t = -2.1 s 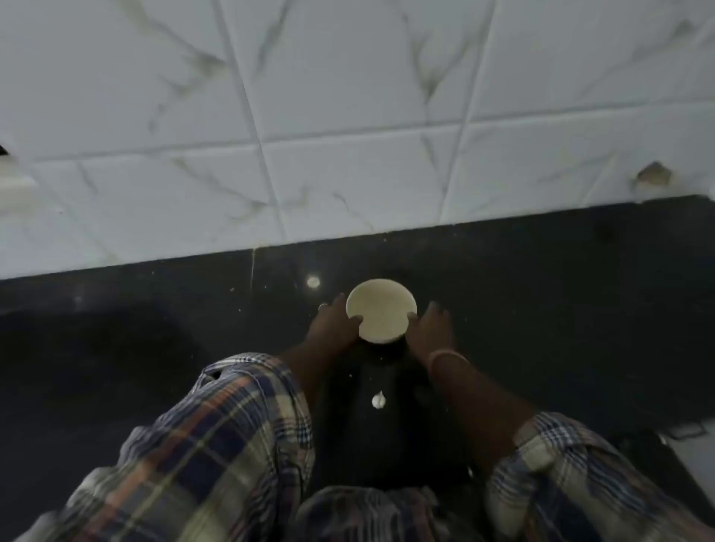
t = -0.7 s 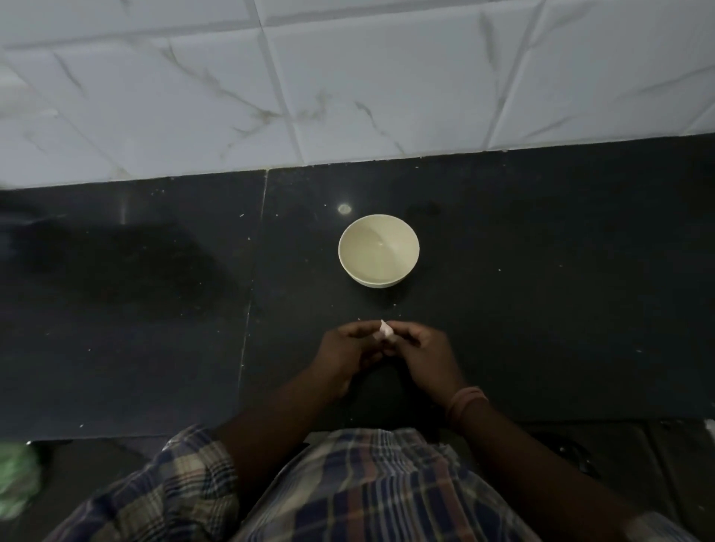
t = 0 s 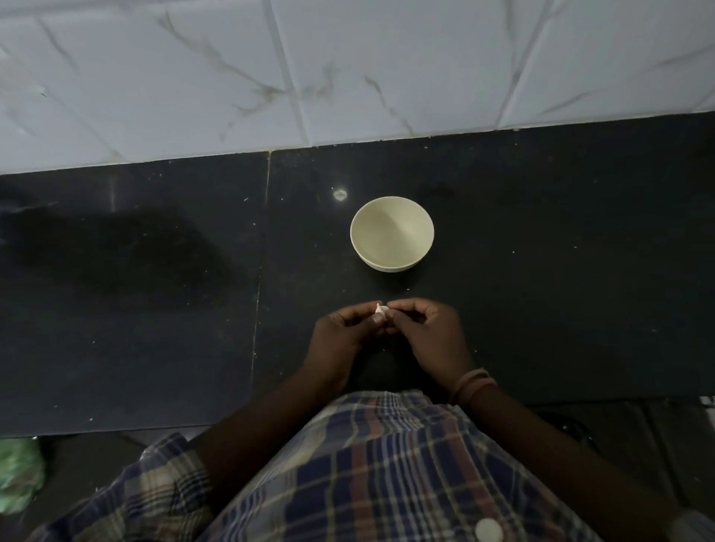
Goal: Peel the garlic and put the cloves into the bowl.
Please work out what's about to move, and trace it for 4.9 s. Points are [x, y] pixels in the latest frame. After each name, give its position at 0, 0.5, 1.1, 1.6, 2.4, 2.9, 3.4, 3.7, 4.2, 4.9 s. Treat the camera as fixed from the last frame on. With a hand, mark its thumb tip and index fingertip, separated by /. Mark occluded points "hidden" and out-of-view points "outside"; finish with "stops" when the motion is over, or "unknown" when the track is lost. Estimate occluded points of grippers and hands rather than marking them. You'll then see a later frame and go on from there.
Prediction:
small white garlic piece: [381, 311] [378, 317] [387, 306] [380, 315] [378, 302] [375, 306] [384, 321] [385, 324] [385, 318] [381, 308]
right hand: [391, 313]/[388, 307] [391, 322]/[386, 318] [395, 313]/[391, 308] [388, 320]/[385, 319] [383, 307]/[381, 303] [385, 310]/[382, 306] [424, 315]/[418, 317] [440, 321]/[433, 315] [402, 322]/[400, 314] [388, 316]/[385, 311]

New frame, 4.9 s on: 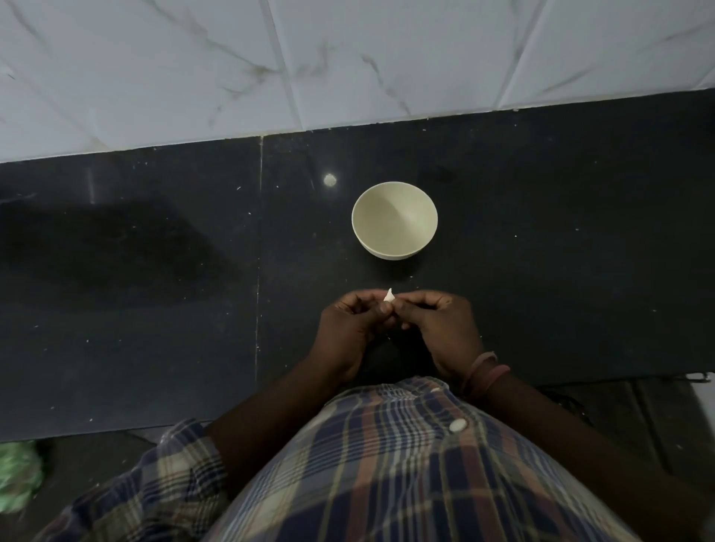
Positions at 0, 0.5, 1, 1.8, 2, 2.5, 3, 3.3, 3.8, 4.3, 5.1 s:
small white garlic piece: [389, 297] [389, 294] [385, 311] [401, 310] [400, 313] [389, 309] [387, 307] [380, 305] [380, 308] [378, 303] [386, 302]
left hand: [387, 309]/[390, 298] [384, 305]/[391, 295] [383, 314]/[389, 307] [402, 320]/[407, 306] [399, 321]/[405, 309] [388, 316]/[393, 309] [382, 318]/[385, 309] [379, 318]/[381, 308] [380, 323]/[383, 310] [377, 314]/[377, 307] [381, 309]/[388, 303]
right hand: [396, 305]/[393, 301] [403, 297]/[392, 301] [424, 308]/[421, 308] [415, 314]/[411, 311] [406, 317]/[406, 313] [395, 314]/[393, 313] [399, 312]/[390, 308] [388, 314]/[381, 309] [390, 313]/[384, 311] [380, 311]/[377, 311] [398, 300]/[383, 305]

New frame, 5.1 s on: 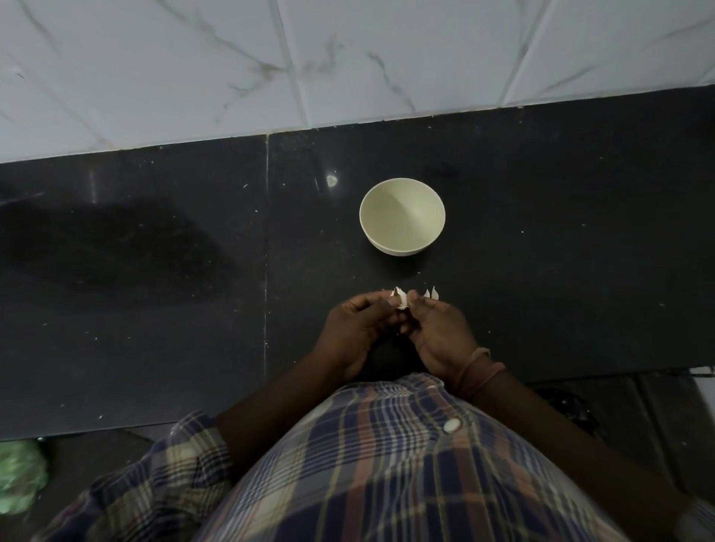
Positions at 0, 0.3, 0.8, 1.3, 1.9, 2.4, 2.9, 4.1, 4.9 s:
small white garlic piece: [395, 297] [387, 301] [392, 311] [401, 309] [402, 309] [399, 309] [416, 310] [431, 285] [429, 278]
plump curved garlic clove: hidden [416, 307] [447, 298] [445, 294] [445, 294] [445, 294] [445, 294] hidden hidden
left hand: [391, 304]/[398, 298] [384, 302]/[388, 296] [392, 314]/[397, 308] [397, 314]/[402, 303] [397, 314]/[404, 312] [400, 313]/[402, 305] [409, 312]/[417, 308] [430, 292]/[433, 289] [425, 284]/[437, 275]
right hand: [407, 295]/[393, 300] [419, 303]/[412, 303] [445, 308]/[446, 294] [406, 314]/[404, 307] [408, 314]/[407, 314] [451, 305]/[453, 296] [421, 316]/[418, 313] [440, 302]/[434, 292] [441, 283]/[442, 272]

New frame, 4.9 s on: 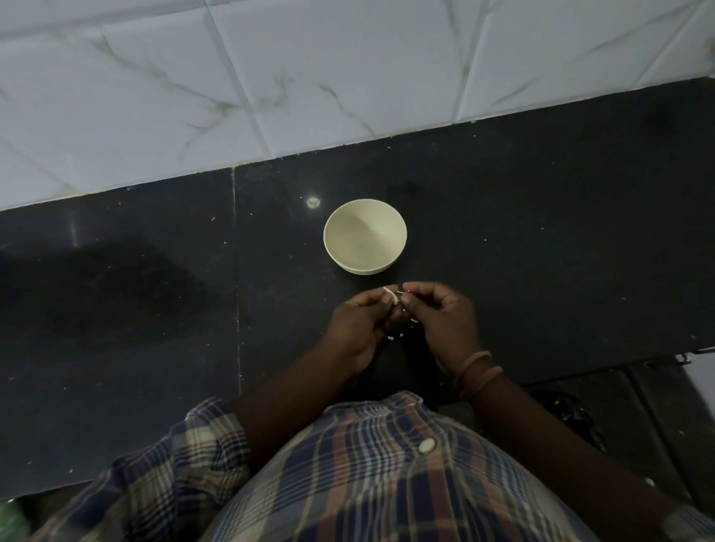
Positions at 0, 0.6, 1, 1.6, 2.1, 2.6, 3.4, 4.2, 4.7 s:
small white garlic piece: [392, 295] [354, 304] [353, 318] [349, 315] [350, 309] [358, 316] [360, 304] [375, 311] [362, 313]
left hand: [390, 301]/[400, 291] [349, 309]/[354, 304] [346, 321]/[354, 319] [345, 324]/[347, 309] [347, 318]/[348, 303] [353, 322]/[357, 309] [354, 309]/[360, 300] [375, 318]/[376, 308] [352, 319]/[358, 308]
right hand: [404, 298]/[404, 288] [367, 314]/[366, 300] [357, 319]/[353, 312] [355, 320]/[358, 301] [362, 309]/[355, 310] [364, 316]/[360, 321] [369, 305]/[361, 311] [384, 307]/[378, 317] [379, 315]/[375, 324]

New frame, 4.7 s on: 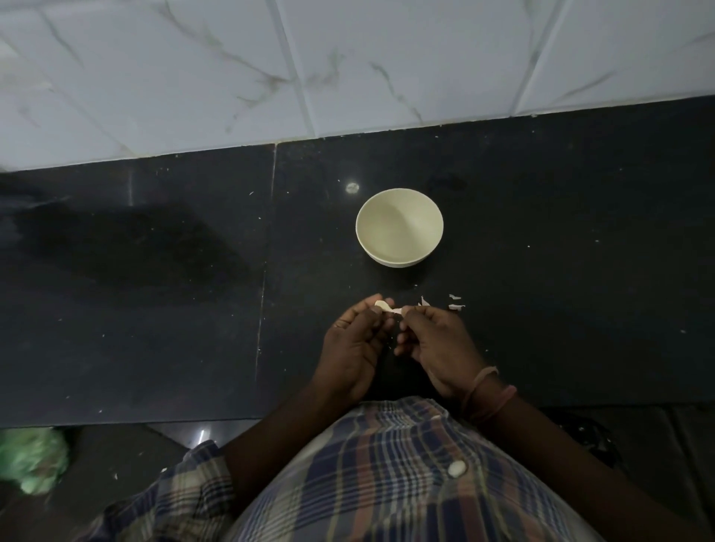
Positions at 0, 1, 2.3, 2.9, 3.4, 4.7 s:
small white garlic piece: [384, 306] [380, 301] [385, 308] [399, 294] [387, 300] [385, 303]
left hand: [374, 310]/[382, 301] [374, 307]/[378, 304] [378, 312]/[389, 314] [367, 314]/[372, 314] [377, 308]/[385, 307] [374, 307]/[384, 307]
right hand: [402, 310]/[396, 320] [385, 306]/[383, 303] [388, 313]/[381, 300] [400, 299]/[395, 290] [387, 303]/[385, 297] [387, 308]/[380, 299]

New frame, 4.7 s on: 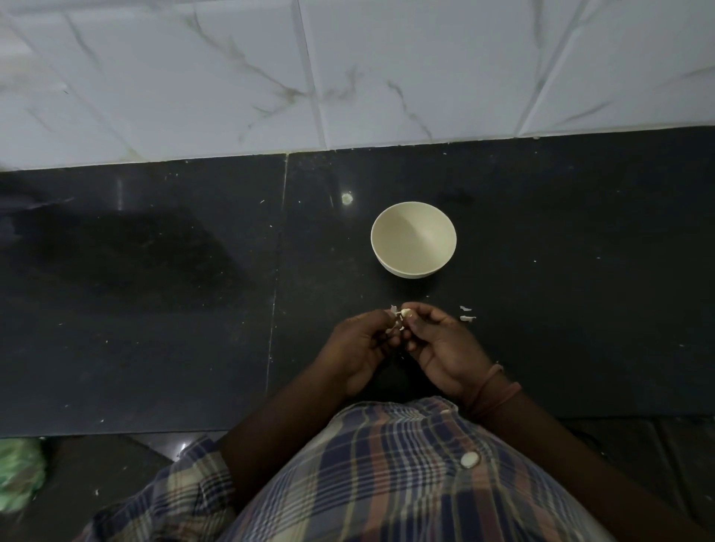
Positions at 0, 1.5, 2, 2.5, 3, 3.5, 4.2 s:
left hand: [394, 317]/[404, 317] [401, 319]/[404, 312] [393, 314]/[396, 316] [397, 314]/[395, 325] [394, 319]/[392, 330] [378, 311]/[385, 318] [382, 329]/[388, 320]

